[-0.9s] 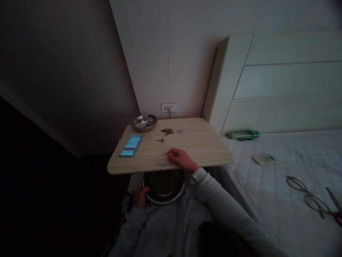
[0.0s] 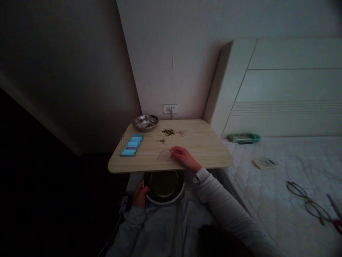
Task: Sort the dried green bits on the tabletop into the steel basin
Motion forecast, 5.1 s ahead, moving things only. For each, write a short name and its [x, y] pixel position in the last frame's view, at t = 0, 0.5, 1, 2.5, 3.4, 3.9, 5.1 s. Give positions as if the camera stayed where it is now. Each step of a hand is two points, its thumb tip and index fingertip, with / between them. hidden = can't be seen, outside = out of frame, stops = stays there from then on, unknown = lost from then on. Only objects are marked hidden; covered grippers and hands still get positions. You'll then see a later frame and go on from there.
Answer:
clear plastic protractor: [164, 155] [170, 151] [170, 154] [169, 160] [169, 163] [162, 154] [166, 135]
right hand: [172, 154]/[170, 153] [178, 148]/[175, 147] [177, 150]/[174, 149] [176, 157]/[174, 157] [176, 159]/[173, 159] [167, 154]/[170, 153] [170, 136]/[169, 136]

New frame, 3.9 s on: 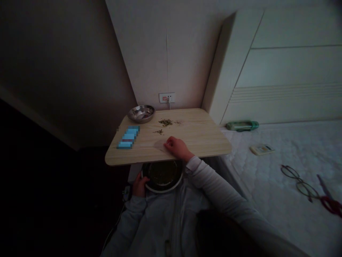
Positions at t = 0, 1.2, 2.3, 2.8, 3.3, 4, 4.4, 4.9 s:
clear plastic protractor: [160, 145] [163, 125] [163, 128] [160, 131] [160, 132] [162, 136] stops
small cluster of dried green bits: [160, 131] [160, 131] [158, 135] [159, 136] [159, 136] [159, 138] stops
right hand: [165, 145]/[167, 144] [167, 127]/[166, 127] [167, 130]/[165, 128] [167, 128]/[164, 127] [166, 132]/[163, 131] [167, 133]/[164, 132] stops

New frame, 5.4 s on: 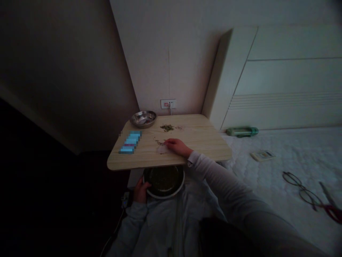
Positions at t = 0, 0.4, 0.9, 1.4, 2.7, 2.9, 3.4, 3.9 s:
clear plastic protractor: [162, 149] [163, 149] [162, 152] [162, 156] [164, 135] [164, 136] [164, 140] [164, 147]
right hand: [167, 145]/[164, 144] [168, 145]/[165, 143] [168, 148]/[164, 146] [167, 153]/[164, 151] [171, 135]/[167, 131] [169, 136]/[166, 133] [168, 144]/[164, 142] [169, 151]/[165, 148]

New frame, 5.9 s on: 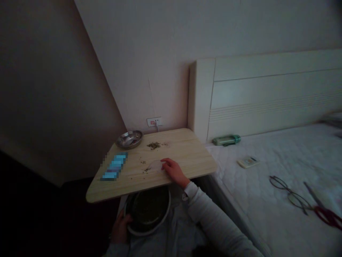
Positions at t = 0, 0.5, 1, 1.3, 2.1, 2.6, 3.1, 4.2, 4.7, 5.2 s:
clear plastic protractor: [156, 166] [156, 166] [157, 167] [155, 165] [155, 166] [154, 170] [152, 176] [146, 153] [141, 165] [137, 176]
right hand: [165, 166]/[161, 163] [164, 165]/[161, 162] [164, 166]/[161, 163] [163, 164]/[159, 161] [162, 163]/[159, 160] [161, 166]/[157, 164] [159, 172]/[155, 170] [150, 152]/[148, 150] [146, 165]/[142, 165] [147, 174]/[140, 176]

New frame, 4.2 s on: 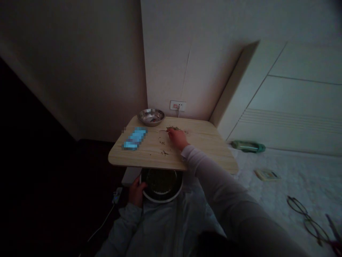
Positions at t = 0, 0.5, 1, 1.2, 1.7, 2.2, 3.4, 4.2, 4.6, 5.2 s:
clear plastic protractor: [165, 133] [159, 143] [154, 153] [158, 153] [168, 153] [148, 159] [173, 148] [172, 155] [172, 154] [174, 158]
right hand: [169, 133]/[167, 132] [164, 145]/[159, 143] [164, 153]/[157, 154] [167, 153]/[161, 155] [176, 152]/[170, 154] [158, 154]/[152, 157] [181, 150]/[175, 147] [180, 161]/[174, 155] [181, 158]/[176, 153] [181, 157]/[177, 152]

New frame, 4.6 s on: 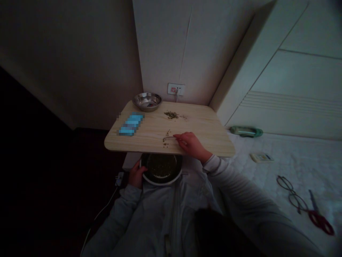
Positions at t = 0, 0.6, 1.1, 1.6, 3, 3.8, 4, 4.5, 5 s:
clear plastic protractor: [169, 138] [171, 143] [169, 141] [168, 143] [165, 147] [167, 145] [165, 146] [163, 148] [175, 127]
right hand: [179, 143]/[173, 137] [178, 142]/[175, 137] [176, 144]/[172, 139] [175, 143]/[171, 138] [172, 147]/[168, 142] [174, 145]/[170, 140] [173, 146]/[169, 141] [171, 148]/[167, 142] [181, 127]/[180, 125]

